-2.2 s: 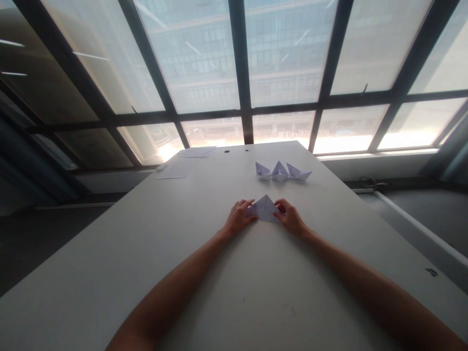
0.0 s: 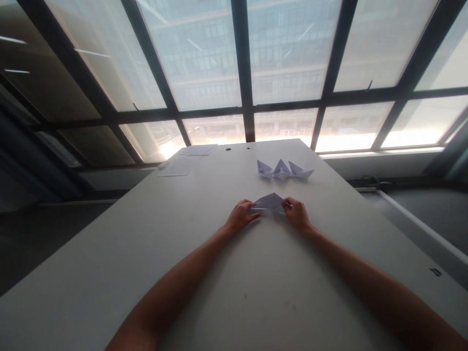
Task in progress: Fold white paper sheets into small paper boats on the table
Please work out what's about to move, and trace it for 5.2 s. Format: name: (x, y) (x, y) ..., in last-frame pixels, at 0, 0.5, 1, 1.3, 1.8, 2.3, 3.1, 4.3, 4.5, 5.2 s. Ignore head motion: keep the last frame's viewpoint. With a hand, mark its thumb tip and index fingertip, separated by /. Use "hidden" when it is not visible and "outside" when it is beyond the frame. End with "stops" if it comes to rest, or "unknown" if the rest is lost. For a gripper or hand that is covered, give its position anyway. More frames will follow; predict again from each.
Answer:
left hand: (259, 213)/(257, 207) (253, 207)/(257, 199) (252, 202)/(251, 201) (255, 206)/(255, 206) (256, 209)/(259, 208) (251, 205)/(254, 203) stops
right hand: (283, 203)/(279, 204) (282, 205)/(278, 205) (282, 204)/(279, 204) (282, 204)/(279, 205) (279, 207)/(275, 207) (282, 201)/(277, 204) (280, 204)/(278, 208) (283, 200)/(281, 196) (285, 198)/(286, 193) (279, 204)/(279, 195)

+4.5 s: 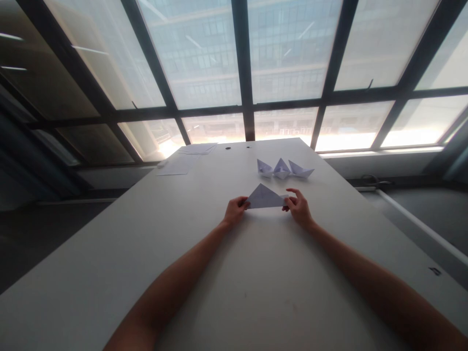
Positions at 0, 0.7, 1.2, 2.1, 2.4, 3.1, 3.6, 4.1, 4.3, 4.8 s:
white folded paper boat: (263, 198) (264, 196) (264, 197) (270, 208) (272, 211) (271, 214) (271, 214) (270, 213) (270, 214) (264, 210)
left hand: (251, 203)/(252, 201) (251, 202)/(251, 200) (253, 203)/(253, 202) (257, 214)/(265, 212) (262, 220)/(271, 215) (266, 227)/(273, 215) (263, 222)/(272, 215) (261, 223)/(271, 213) (259, 223)/(271, 215) (268, 222)/(261, 209)
right hand: (284, 197)/(286, 192) (279, 203)/(279, 195) (283, 200)/(280, 200) (291, 204)/(289, 203) (289, 206)/(287, 206) (275, 214)/(278, 202) (287, 207)/(287, 197) (268, 217)/(276, 202) (277, 211)/(280, 200) (269, 219)/(269, 210)

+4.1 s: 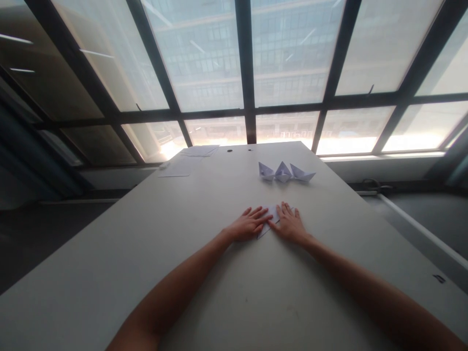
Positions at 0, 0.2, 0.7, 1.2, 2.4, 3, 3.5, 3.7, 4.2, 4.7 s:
left hand: (262, 227)/(273, 217) (260, 227)/(273, 218) (270, 225)/(263, 212) (257, 216)/(261, 207) (262, 227)/(267, 210) (267, 226)/(270, 210) (246, 206)/(251, 197) (262, 219)/(267, 207) (267, 226)/(269, 211) (264, 221)/(270, 212)
right hand: (269, 220)/(278, 206) (279, 215)/(282, 203) (271, 223)/(271, 214) (275, 221)/(269, 215) (279, 219)/(269, 212) (269, 228)/(265, 210) (271, 226)/(267, 210) (272, 225)/(266, 210) (289, 208)/(287, 200) (274, 219)/(267, 215)

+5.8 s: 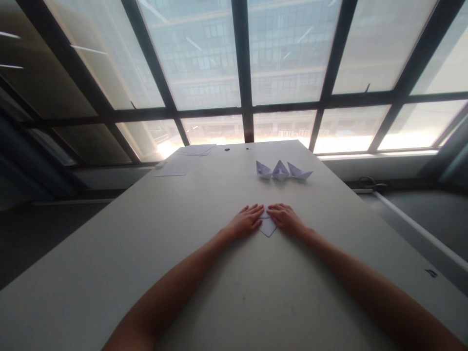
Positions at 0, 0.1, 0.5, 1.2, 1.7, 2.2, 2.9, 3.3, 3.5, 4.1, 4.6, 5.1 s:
white folded paper boat: (268, 222) (267, 220) (266, 220) (266, 219) (265, 213) (266, 213) (262, 215) (261, 214) (259, 213) (266, 214) stops
left hand: (261, 221)/(267, 209) (266, 227)/(267, 208) (267, 230)/(268, 209) (268, 231)/(267, 208) (260, 214)/(266, 211) (258, 221)/(266, 210) (260, 217)/(265, 207) (253, 217)/(258, 207) (245, 208)/(252, 201) (262, 221)/(263, 207) (263, 223)/(265, 209) (265, 223)/(267, 211)
right hand: (272, 217)/(265, 211) (269, 223)/(264, 209) (268, 224)/(264, 208) (268, 228)/(264, 208) (272, 214)/(264, 212) (277, 219)/(267, 208) (261, 225)/(262, 210) (264, 226)/(265, 210) (264, 226)/(265, 210) (269, 220)/(271, 207) stops

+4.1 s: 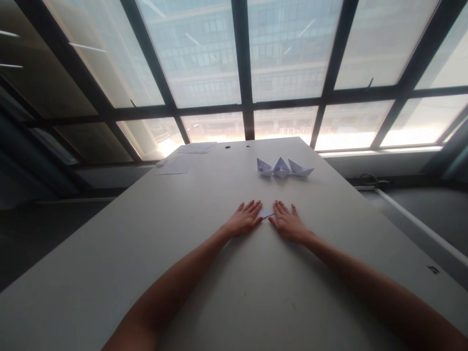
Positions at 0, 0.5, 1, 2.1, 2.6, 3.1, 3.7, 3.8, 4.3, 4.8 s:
white folded paper boat: (267, 212) (267, 213) (265, 214) (267, 208) (267, 214) (265, 214) (266, 213) (266, 214) (267, 214) (266, 225)
left hand: (263, 218)/(263, 205) (264, 221)/(265, 206) (266, 220)/(268, 208) (257, 212)/(264, 205) (258, 214)/(267, 206) (266, 218)/(267, 205) (266, 220)/(267, 205) (266, 221)/(267, 206) (266, 224)/(268, 209) (267, 218)/(265, 219)
right hand: (269, 218)/(272, 204) (271, 217)/(267, 208) (269, 218)/(265, 213) (271, 216)/(266, 202) (276, 209)/(266, 206) (267, 218)/(263, 206) (267, 220)/(263, 206) (268, 220)/(264, 207) (270, 218)/(273, 207) (267, 214)/(268, 217)

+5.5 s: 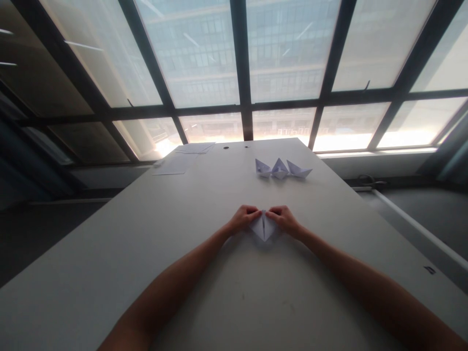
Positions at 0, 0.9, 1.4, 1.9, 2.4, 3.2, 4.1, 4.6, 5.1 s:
white folded paper boat: (263, 226) (261, 202) (253, 205) (256, 213) (262, 223) (252, 204) (262, 209) stops
left hand: (263, 212)/(257, 221) (241, 192)/(241, 197) (252, 202)/(251, 199) (260, 211)/(260, 208) (252, 200)/(253, 201) (250, 198)/(251, 199) (261, 212)/(263, 211) stops
right hand: (266, 213)/(269, 221) (282, 197)/(281, 201) (269, 210)/(270, 212) (264, 220)/(270, 226) (263, 223)/(274, 228) (262, 220)/(267, 227) (269, 209)/(271, 218) (270, 213)/(271, 216) (270, 214)/(273, 214)

